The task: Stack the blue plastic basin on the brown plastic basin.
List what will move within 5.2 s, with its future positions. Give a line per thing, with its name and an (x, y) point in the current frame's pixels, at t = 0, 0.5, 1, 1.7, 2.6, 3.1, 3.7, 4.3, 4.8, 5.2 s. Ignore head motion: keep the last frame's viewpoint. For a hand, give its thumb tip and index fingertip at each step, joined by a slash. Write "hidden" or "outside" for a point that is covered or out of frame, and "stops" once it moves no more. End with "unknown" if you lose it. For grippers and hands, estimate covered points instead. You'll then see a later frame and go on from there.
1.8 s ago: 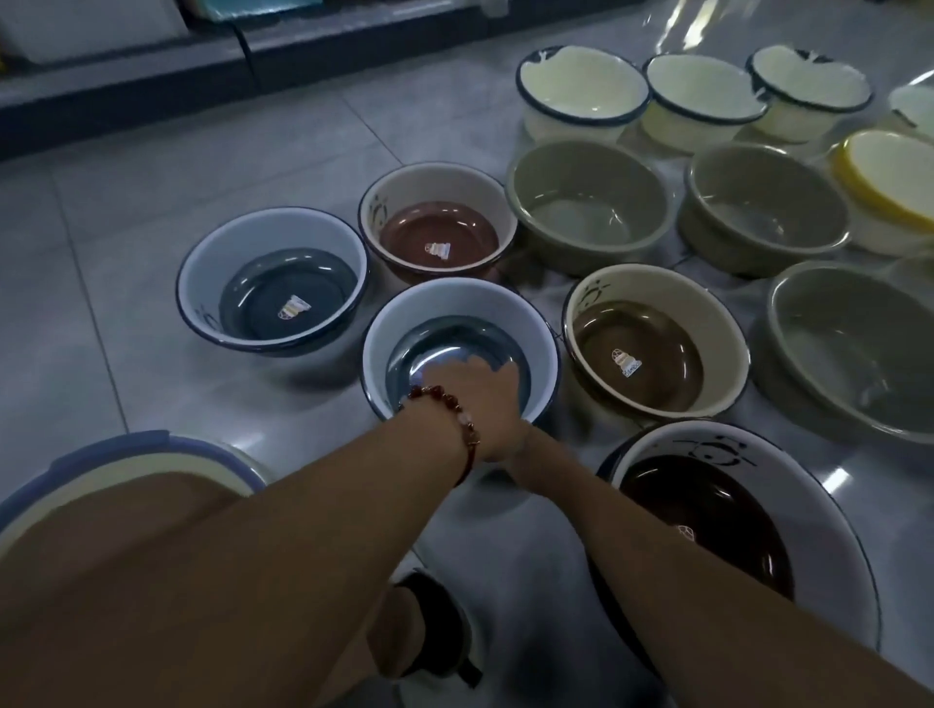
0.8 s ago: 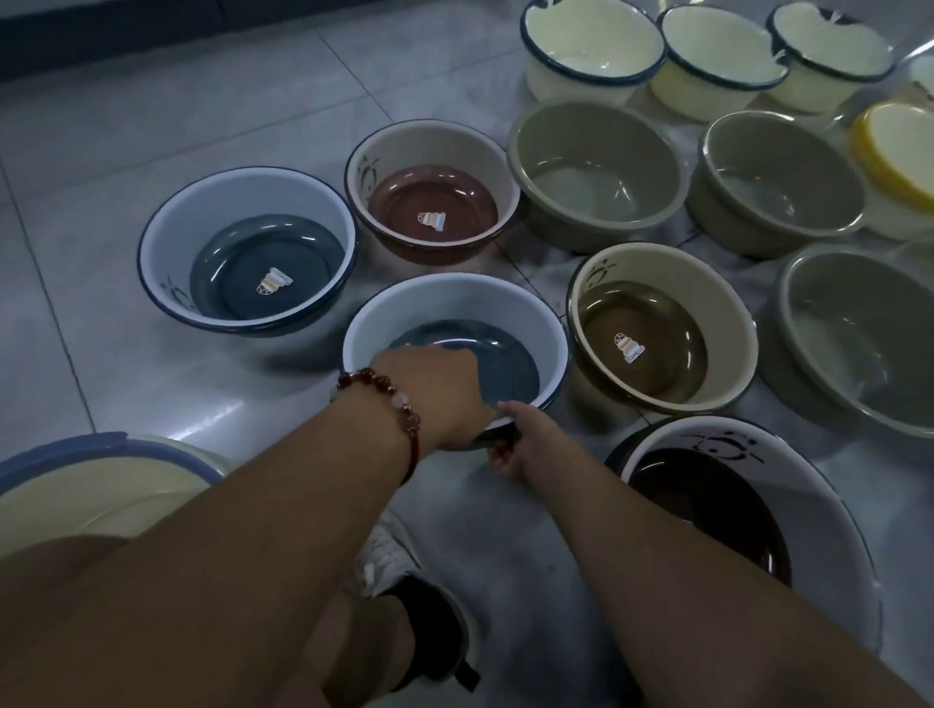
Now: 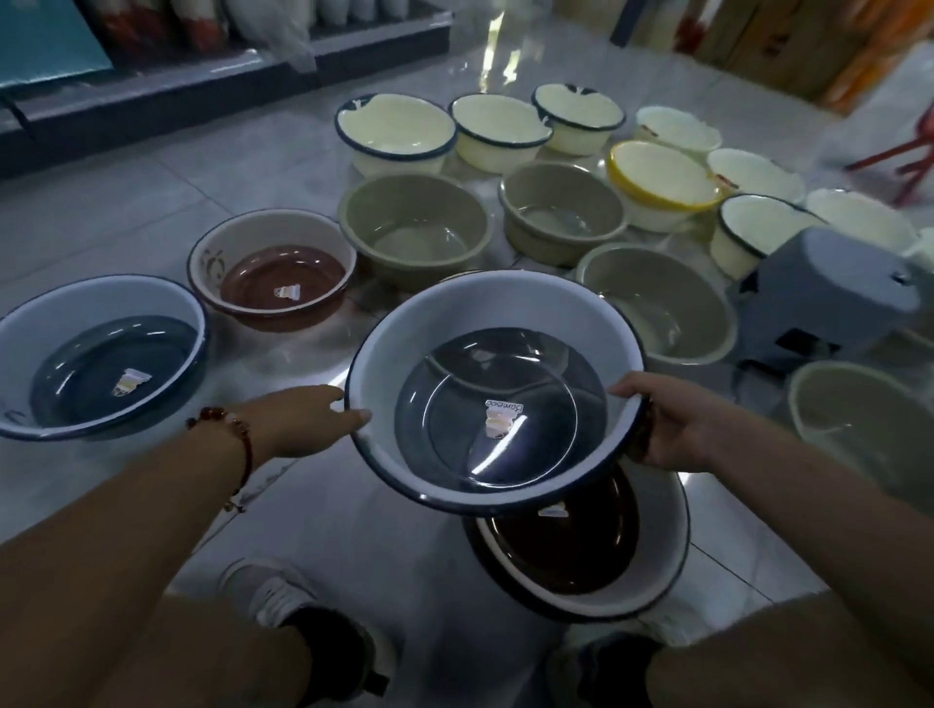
blue plastic basin with white inner rim: (496, 394) (605, 444) (580, 493) (487, 530) (489, 543) stops
brown plastic basin with cream inner rim: (492, 332) (492, 332) (492, 332) (492, 332) (492, 332) (492, 332) (498, 330) (494, 331) (520, 329) (551, 341)
left hand: (374, 407)/(347, 388) (482, 429)/(466, 435) (490, 475)/(475, 480) (380, 497)/(373, 492) (558, 469)/(562, 395) (505, 388)/(493, 349) (501, 319)/(490, 324) (468, 329)/(472, 342) (442, 333)/(445, 317) (432, 373)/(425, 347)
right hand: (604, 403)/(598, 400) (732, 468)/(724, 466) (695, 535)/(701, 541) (607, 549)/(614, 501) (607, 485)/(613, 429) (570, 395)/(579, 354) (528, 348)/(526, 361) (525, 356)/(520, 368) (570, 337)/(577, 341) (655, 348)/(659, 352)

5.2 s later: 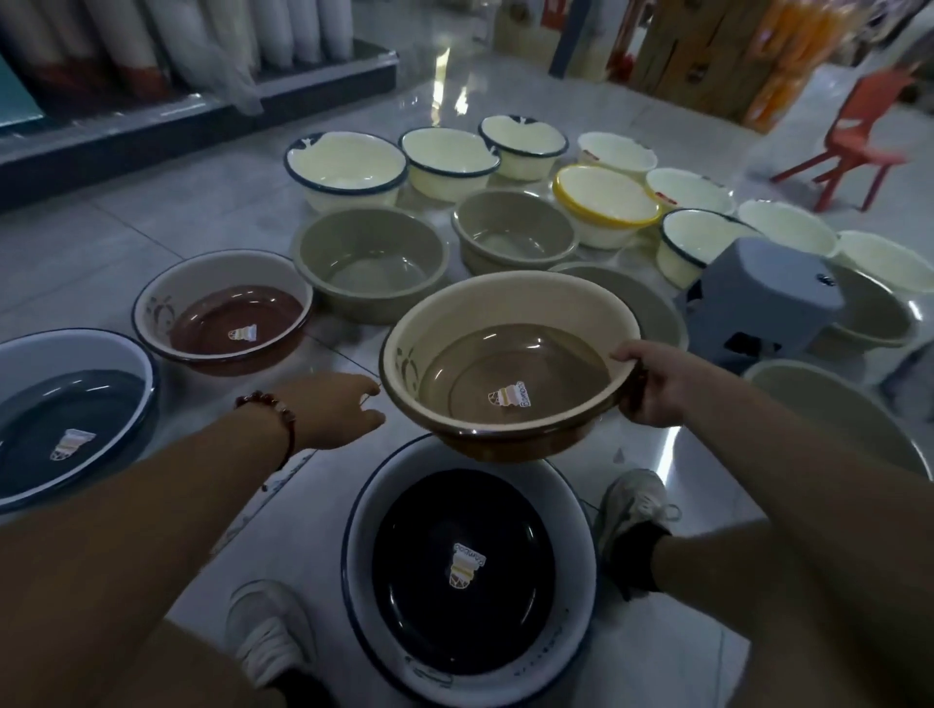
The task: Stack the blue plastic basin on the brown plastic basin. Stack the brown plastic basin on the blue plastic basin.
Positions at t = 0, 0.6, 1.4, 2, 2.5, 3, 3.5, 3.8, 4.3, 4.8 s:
brown plastic basin with cream inner rim: (511, 363) (502, 469) (468, 545) (407, 529) (414, 522) stops
blue plastic basin with white inner rim: (69, 420) (69, 420) (69, 420) (69, 420) (69, 420) (69, 420) (69, 420) (50, 417) (134, 470) (105, 439)
left hand: (388, 411)/(380, 384) (380, 504)/(374, 494) (360, 556)/(336, 521) (295, 515)/(274, 511) (226, 466)/(204, 415) outside outside (11, 456)/outside (39, 464)/(5, 479) (30, 480)/outside
right hand: (606, 365)/(610, 369) (636, 477)/(634, 479) (590, 550)/(596, 543) (497, 479)/(509, 463) (332, 449)/(332, 397) (174, 456)/(187, 395) (82, 471)/(75, 433) (110, 476)/(116, 449) (201, 459)/(209, 458) (183, 432)/(184, 427)

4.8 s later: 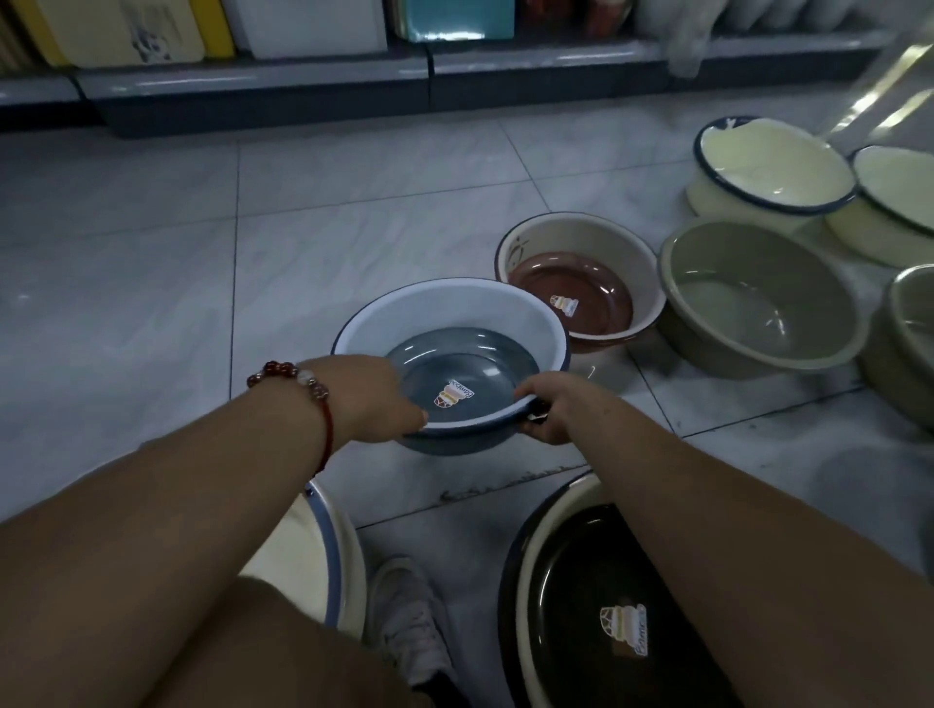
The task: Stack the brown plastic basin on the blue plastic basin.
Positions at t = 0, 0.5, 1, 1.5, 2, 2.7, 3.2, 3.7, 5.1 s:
blue plastic basin with white inner rim: (451, 363) (542, 420) (704, 540) (729, 639) (636, 612) (616, 601) (632, 600) stops
reddish-brown plastic basin with white inner rim: (581, 279) (581, 279) (581, 279) (581, 279) (581, 279) (581, 279) (581, 279) (581, 279) (584, 328)
left hand: (428, 409)/(393, 403) (457, 451)/(405, 435) (594, 510)/(568, 506) (633, 614)/(624, 625) (553, 629)/(527, 622) (532, 624)/(496, 579) (664, 621)/(657, 501) (586, 450)/(569, 367) (592, 382)/(560, 360)
right hand: (513, 402)/(518, 399) (689, 473)/(698, 470) outside outside outside outside/(869, 633) (795, 627)/(796, 552) (664, 455)/(679, 413) (609, 382)/(641, 364)

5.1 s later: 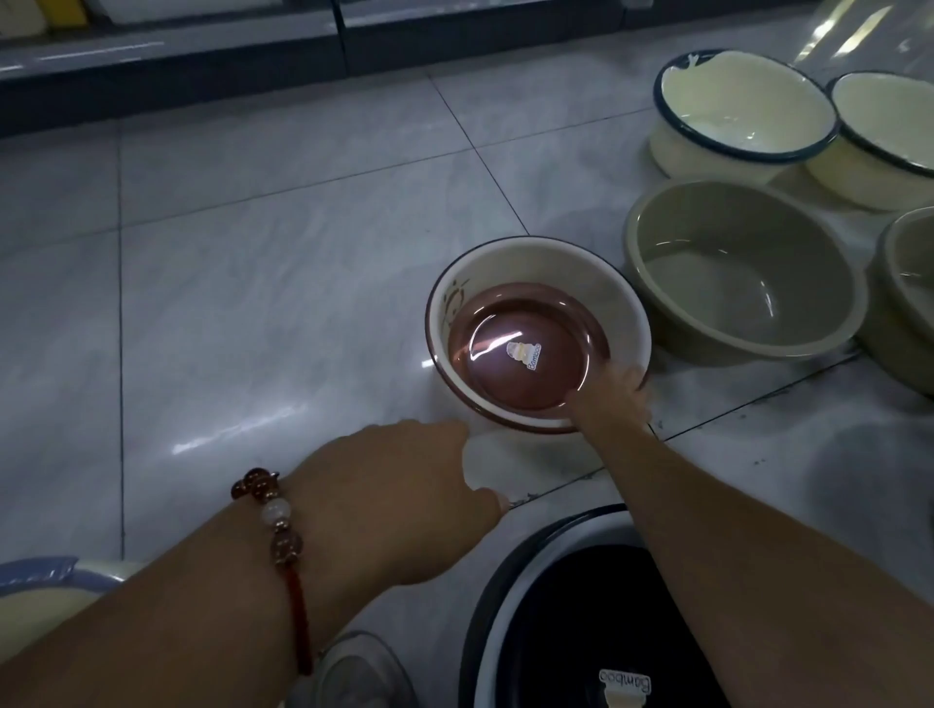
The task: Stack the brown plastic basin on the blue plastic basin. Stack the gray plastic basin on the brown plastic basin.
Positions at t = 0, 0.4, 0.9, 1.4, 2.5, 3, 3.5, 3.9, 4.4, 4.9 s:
reddish-brown plastic basin with white inner rim: (537, 333) (548, 329) (586, 329) (744, 438) outside outside outside (609, 681) stops
left hand: (522, 472)/(485, 423) (530, 486)/(489, 424) (526, 503)/(476, 450) (593, 538)/(537, 502) outside outside/(447, 656) outside/(529, 638) (809, 472)/(796, 370) outside unknown
right hand: (571, 397)/(608, 370) (586, 385)/(589, 380) (640, 392)/(652, 393) outside outside outside outside outside outside unknown

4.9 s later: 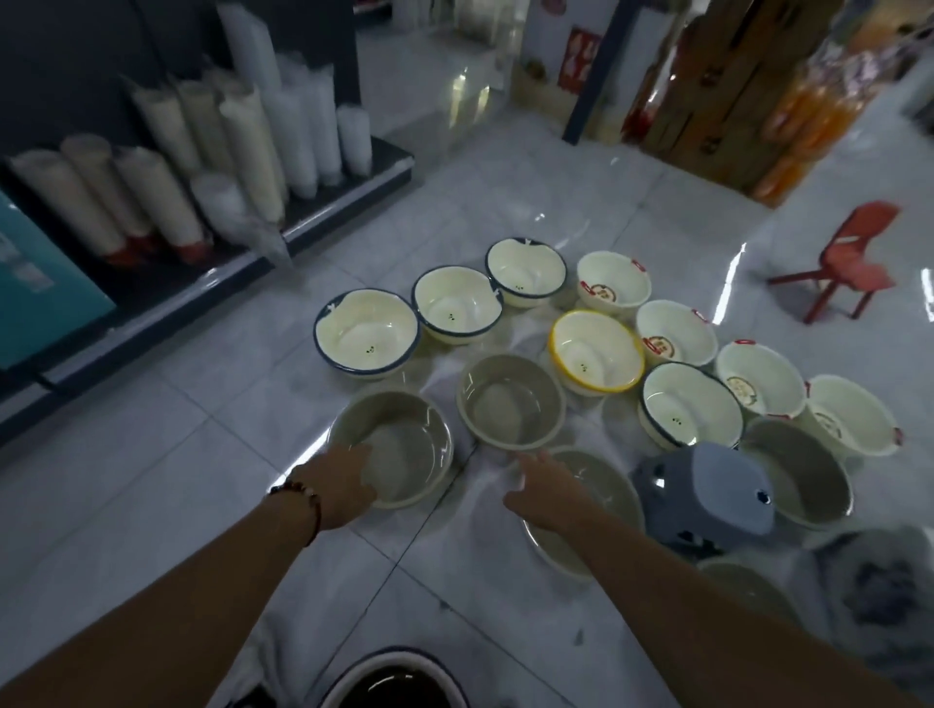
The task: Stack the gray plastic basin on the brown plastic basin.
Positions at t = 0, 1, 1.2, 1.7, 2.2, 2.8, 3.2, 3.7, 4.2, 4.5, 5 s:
gray plastic basin: (391, 447) (391, 447) (391, 447) (408, 448) (445, 406) (524, 375) (514, 380) (506, 392) (500, 398) (504, 389) (557, 427)
left hand: (376, 489)/(369, 446) (368, 389)/(372, 379) (370, 402)/(379, 390) (363, 416)/(376, 408) (402, 365)/(424, 351) (482, 337)/(491, 334) (485, 341)/(496, 339) (477, 355)/(486, 353) (477, 359)/(477, 359) (496, 348)/(490, 348) (569, 377)/(561, 378)
right hand: (507, 498)/(516, 456) (445, 409)/(454, 392) (444, 435)/(455, 418) (443, 470)/(452, 483) (491, 432)/(495, 431) (562, 400)/(566, 403) (547, 407)/(553, 415) (532, 416)/(540, 428) (528, 433)/(532, 442) (539, 428)/(542, 431) (574, 487)/(578, 490)

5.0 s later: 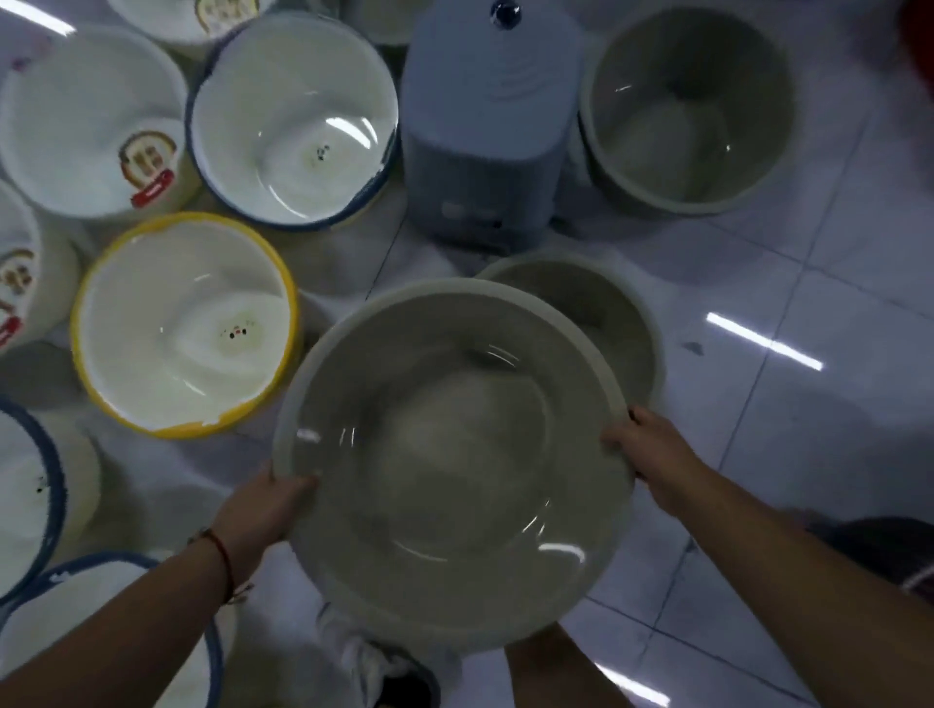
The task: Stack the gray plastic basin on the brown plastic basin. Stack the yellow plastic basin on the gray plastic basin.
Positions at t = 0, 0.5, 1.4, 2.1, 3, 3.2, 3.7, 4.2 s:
gray plastic basin: (452, 463) (572, 376) (683, 386) (710, 398) (710, 398) (710, 398) hidden hidden
gray plastic basin: (689, 111) (689, 111) (689, 111) (689, 111) (722, 102) (816, 144) (841, 338) (772, 384)
left hand: (327, 470)/(323, 469) (470, 313)/(467, 308) (632, 300)/(630, 291) (751, 169)/(785, 144) (702, 104)/(739, 72) (738, 56)/(784, 1) (841, 207)/(859, 204) (774, 284)/(802, 285)
right hand: (605, 440)/(596, 421) (706, 436)/(698, 412) (742, 440)/(756, 456) (826, 235)/(863, 232) (782, 157)/(784, 154) (883, 202)/(865, 211) (846, 469)/(818, 473) (700, 491)/(708, 505)

